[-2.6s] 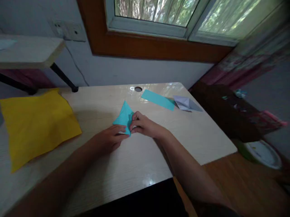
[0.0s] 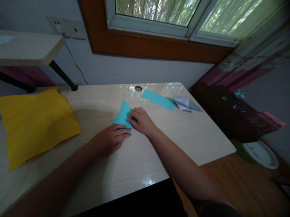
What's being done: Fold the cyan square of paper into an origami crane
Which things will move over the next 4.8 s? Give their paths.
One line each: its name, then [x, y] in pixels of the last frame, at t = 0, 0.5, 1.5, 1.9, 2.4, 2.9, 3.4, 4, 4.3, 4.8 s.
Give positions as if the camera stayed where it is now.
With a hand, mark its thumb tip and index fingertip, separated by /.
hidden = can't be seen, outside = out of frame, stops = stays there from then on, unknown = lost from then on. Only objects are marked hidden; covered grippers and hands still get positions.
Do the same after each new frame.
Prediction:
cyan folded origami paper: [124, 118] [124, 120] [121, 122] stops
left hand: [123, 140]/[133, 136] [112, 129]/[120, 121] [113, 129]/[117, 127] [117, 136]/[122, 133] [117, 127]/[118, 125] [120, 126]/[118, 124] [119, 123]/[120, 117] stops
right hand: [128, 119]/[129, 119] [129, 128]/[128, 126] [129, 133]/[127, 130] [128, 133]/[126, 131] [130, 133]/[127, 131] [130, 132]/[127, 130] [130, 137]/[126, 132] [132, 142]/[126, 134] [132, 138]/[127, 134] [132, 140]/[126, 134]

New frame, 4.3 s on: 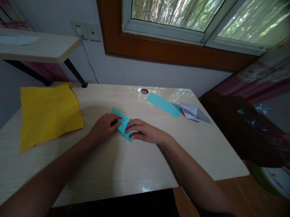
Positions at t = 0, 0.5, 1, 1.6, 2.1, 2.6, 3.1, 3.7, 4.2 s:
cyan folded origami paper: [123, 124] [123, 124] [123, 124] [122, 121] [117, 118] stops
left hand: [121, 124]/[122, 120] [121, 124]/[122, 120] [120, 124]/[122, 120] [118, 121]/[121, 117] [121, 126]/[124, 123] [122, 128]/[123, 127] stops
right hand: [131, 140]/[126, 135] [131, 142]/[126, 135] [130, 141]/[126, 135] [129, 136]/[130, 132] [131, 130]/[132, 130] [134, 131]/[134, 132] [133, 127]/[134, 130] stops

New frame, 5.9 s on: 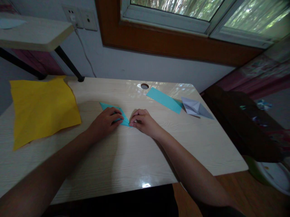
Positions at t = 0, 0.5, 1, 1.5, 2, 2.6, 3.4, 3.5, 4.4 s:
left hand: [121, 121]/[123, 120] [121, 122]/[124, 121] [121, 121]/[124, 120] [120, 119]/[122, 114] [117, 115]/[119, 111] [118, 121]/[124, 120] [120, 126]/[127, 124] stops
right hand: [129, 125]/[130, 125] [130, 123]/[130, 125] [129, 124]/[130, 124] [128, 124]/[130, 124] [128, 125]/[128, 122] [128, 125]/[125, 121] [131, 124]/[129, 122] [131, 124]/[130, 122] [131, 128]/[132, 128]

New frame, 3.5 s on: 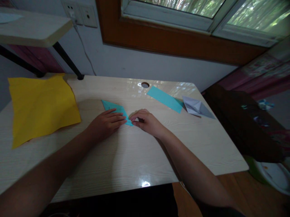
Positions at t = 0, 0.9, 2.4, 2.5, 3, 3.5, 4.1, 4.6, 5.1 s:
cyan folded origami paper: [117, 112] [118, 112] [120, 109] [121, 109] [133, 115] [134, 117] [139, 117] stops
left hand: [120, 125]/[127, 123] [121, 125]/[126, 123] [117, 120]/[122, 120] [117, 120]/[123, 120] [121, 130]/[127, 126] stops
right hand: [131, 123]/[130, 121] [131, 127]/[132, 127] [129, 127]/[124, 128] [129, 127]/[124, 127] [130, 127]/[125, 128] [133, 119]/[126, 116] [136, 116]/[132, 113] [135, 117]/[131, 112] [131, 122]/[126, 116]

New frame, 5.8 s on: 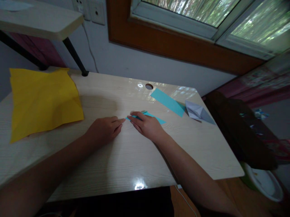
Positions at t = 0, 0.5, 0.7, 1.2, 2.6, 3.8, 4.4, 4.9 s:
right hand: [133, 123]/[128, 117] [133, 123]/[128, 116] [133, 122]/[128, 114] [133, 122]/[127, 115] [134, 123]/[130, 116] [135, 123]/[130, 116] [136, 124]/[132, 118] [140, 121]/[136, 116]

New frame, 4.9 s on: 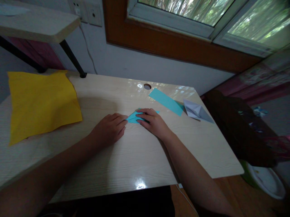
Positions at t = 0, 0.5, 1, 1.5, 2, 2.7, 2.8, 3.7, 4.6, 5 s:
left hand: [124, 127]/[129, 123] [126, 130]/[133, 124] [128, 134]/[135, 130] stops
right hand: [139, 121]/[134, 117] [139, 120]/[136, 114] [139, 118]/[139, 112] [137, 113]/[138, 116] [138, 114]/[139, 116] [139, 116]/[139, 113] [139, 116]/[139, 112] [138, 114]/[139, 116] [136, 119]/[138, 113] [135, 119]/[138, 114]

